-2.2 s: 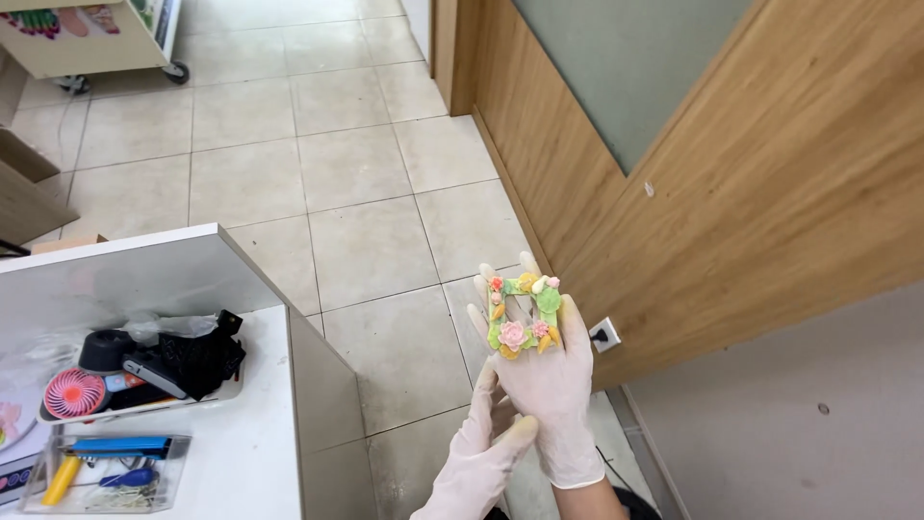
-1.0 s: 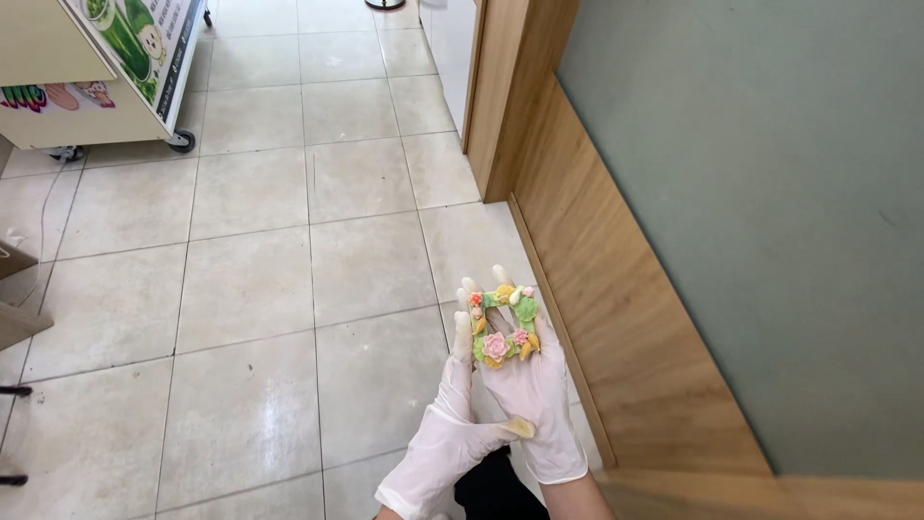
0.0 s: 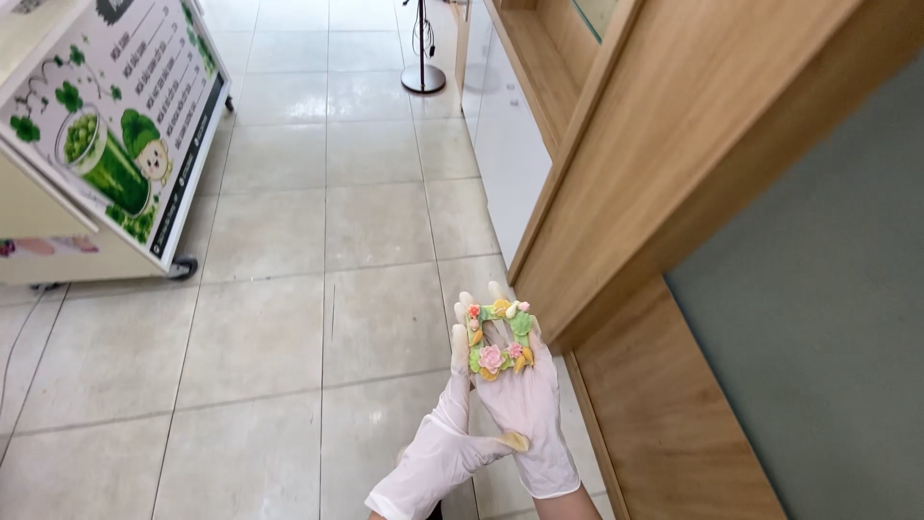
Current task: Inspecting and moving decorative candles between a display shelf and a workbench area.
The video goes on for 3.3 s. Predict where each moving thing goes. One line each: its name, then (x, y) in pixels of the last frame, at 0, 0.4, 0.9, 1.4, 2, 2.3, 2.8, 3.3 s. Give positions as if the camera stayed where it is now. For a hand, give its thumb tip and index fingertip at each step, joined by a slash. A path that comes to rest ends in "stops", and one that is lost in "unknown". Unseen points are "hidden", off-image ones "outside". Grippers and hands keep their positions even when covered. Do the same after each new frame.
colorful floral square wreath candle: (500, 338) (481, 202) (508, 83) (524, 25) (554, 3) (573, 3) (573, 12) (574, 13)
left hand: (529, 451)/(449, 323) (492, 248)/(445, 175) (506, 92)/(480, 55) (506, 14)/outside outside outside outside outside
right hand: (533, 324)/(502, 289) (505, 163)/(486, 137) (529, 42)/(521, 27) outside outside outside outside outside

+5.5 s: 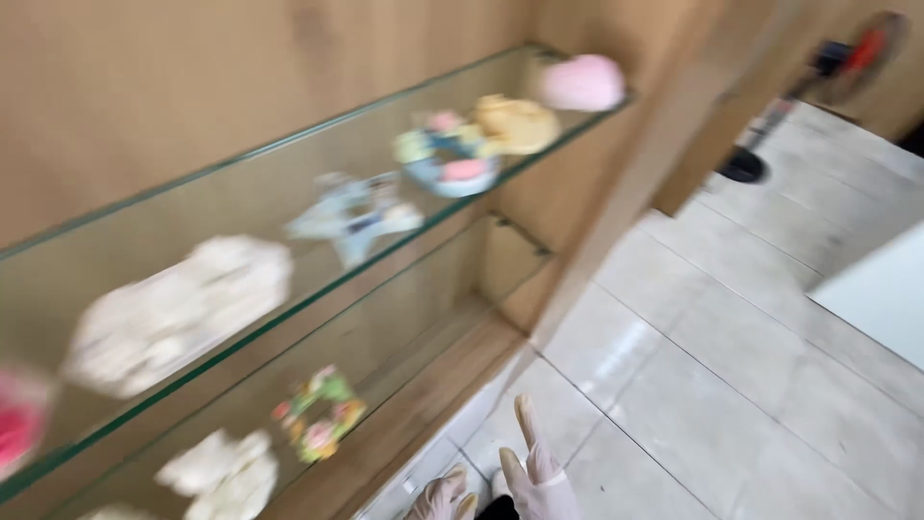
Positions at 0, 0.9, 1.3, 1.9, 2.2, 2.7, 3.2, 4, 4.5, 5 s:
left hand: (469, 484)/(461, 465) (727, 423)/(737, 386) (762, 356)/(766, 327) (842, 219)/(851, 197) (868, 185)/(878, 161) (888, 136)/(897, 113) outside outside outside outside
right hand: (509, 453)/(530, 400) (823, 420)/(832, 404) (828, 348)/(841, 338) (914, 222)/outside outside outside outside outside outside outside

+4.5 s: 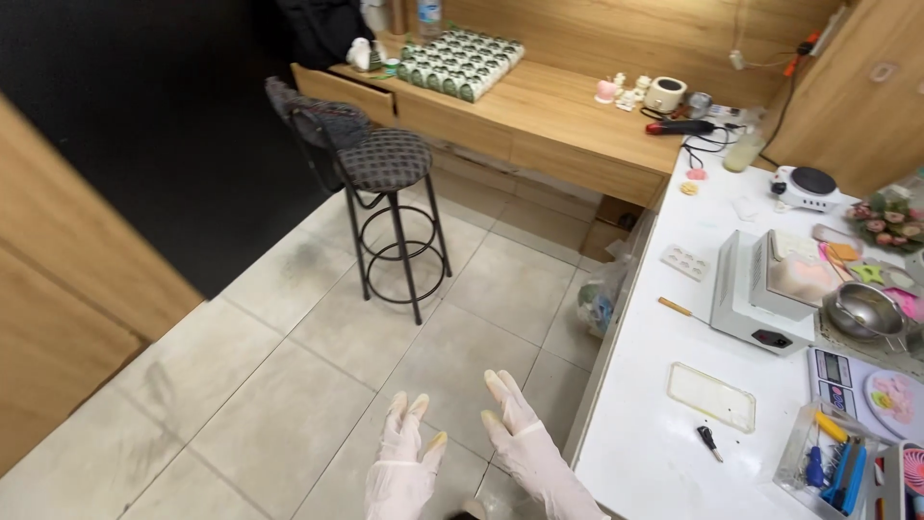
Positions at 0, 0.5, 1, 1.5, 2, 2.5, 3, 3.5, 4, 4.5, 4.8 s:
white figurine candle with leafy base: (627, 101) (627, 101) (627, 101) (627, 101) (627, 101) (627, 101) (627, 101) (644, 88) (672, 18) (668, 7) outside
left hand: (439, 443)/(422, 398) (468, 278)/(458, 243) (499, 186)/(504, 158) (532, 142)/(541, 124) (589, 102)/(593, 87) (612, 90)/(617, 74) (626, 108)/(636, 96) (639, 90)/(642, 87) (664, 24)/(674, 11) (661, 25)/outside (667, 6)/outside
right hand: (486, 419)/(488, 375) (500, 257)/(510, 239) (520, 178)/(536, 169) (551, 128)/(570, 128) (606, 92)/(619, 89) (626, 82)/(635, 83) (633, 78)/(637, 85) (654, 82)/(658, 90) (694, 28)/(679, 26) (697, 14)/(675, 7) (695, 12)/(667, 11)

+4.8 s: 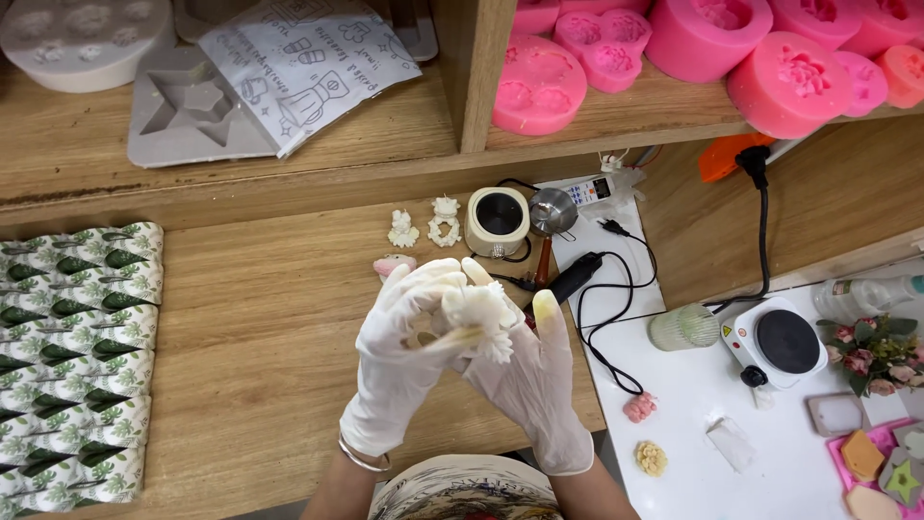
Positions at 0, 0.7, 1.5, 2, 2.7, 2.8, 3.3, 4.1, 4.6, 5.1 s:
white figurine candle with leafy base: (481, 318) (440, 281) (478, 305) (477, 319) (488, 333) (494, 337) (524, 320) (519, 314) (502, 313) (486, 299)
left hand: (486, 336)/(455, 287) (416, 273)/(437, 264) (468, 304)/(470, 282) (462, 314)/(464, 297) (445, 308)/(473, 305) (445, 317)/(473, 310) (475, 381)/(474, 330) (496, 393)/(498, 360) (481, 340)/(471, 302) (461, 318)/(459, 276)
right hand: (553, 289)/(465, 270) (550, 302)/(462, 285) (557, 309)/(479, 291) (539, 307)/(459, 300) (535, 297)/(453, 312) (533, 293)/(453, 308) (525, 280)/(475, 281) (520, 294)/(486, 273) (540, 292)/(493, 289) (559, 304)/(492, 290)

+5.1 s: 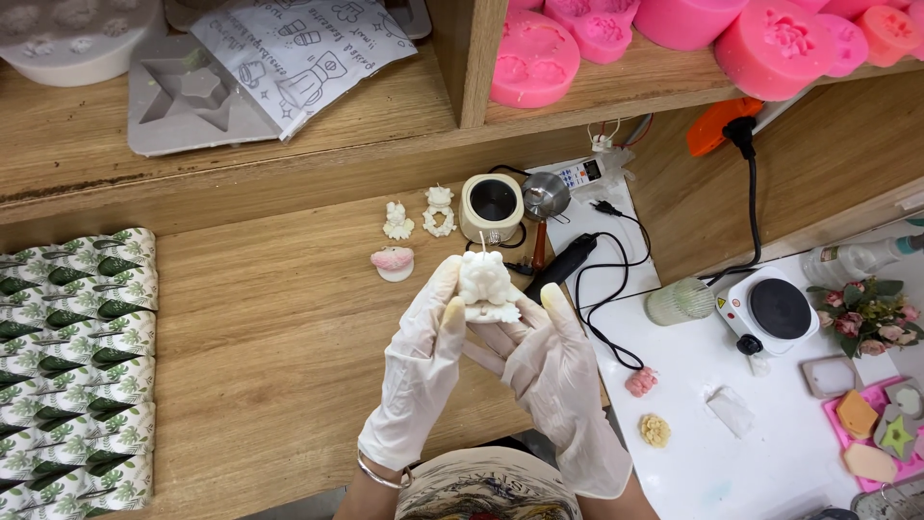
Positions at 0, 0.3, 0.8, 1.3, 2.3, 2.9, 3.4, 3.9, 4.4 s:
white figurine candle with leafy base: (487, 287) (478, 283) (467, 284) (447, 293) (433, 305) (449, 298) (474, 306) (494, 309) (480, 328)
left hand: (464, 308)/(458, 267) (467, 307)/(453, 258) (497, 330)/(453, 252) (452, 308)/(448, 256) (382, 310)/(460, 254) (449, 329)/(435, 259) (512, 334)/(439, 282) (530, 341)/(466, 291) (515, 372)/(448, 321)
right hand: (558, 289)/(491, 280) (562, 291)/(492, 285) (564, 302)/(496, 295) (532, 334)/(482, 314) (449, 440)/(427, 365) (517, 313)/(488, 308) (532, 310)/(500, 298) (522, 300)/(479, 297) (497, 277)/(442, 282)

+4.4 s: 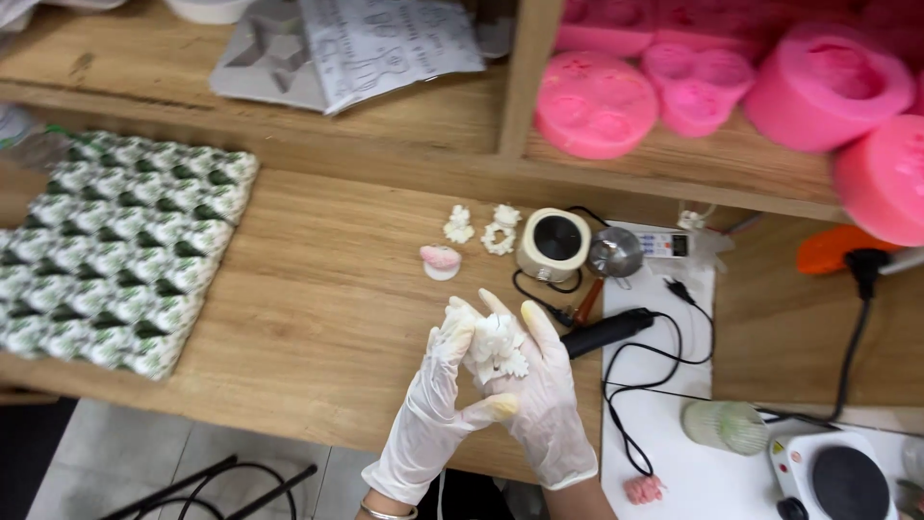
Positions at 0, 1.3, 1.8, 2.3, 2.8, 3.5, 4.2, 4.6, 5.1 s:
white figurine candle with leafy base: (495, 347) outside outside outside hidden hidden hidden hidden hidden
left hand: (512, 403)/(466, 326) outside outside outside unknown
right hand: (532, 305)/(478, 289) outside outside outside unknown

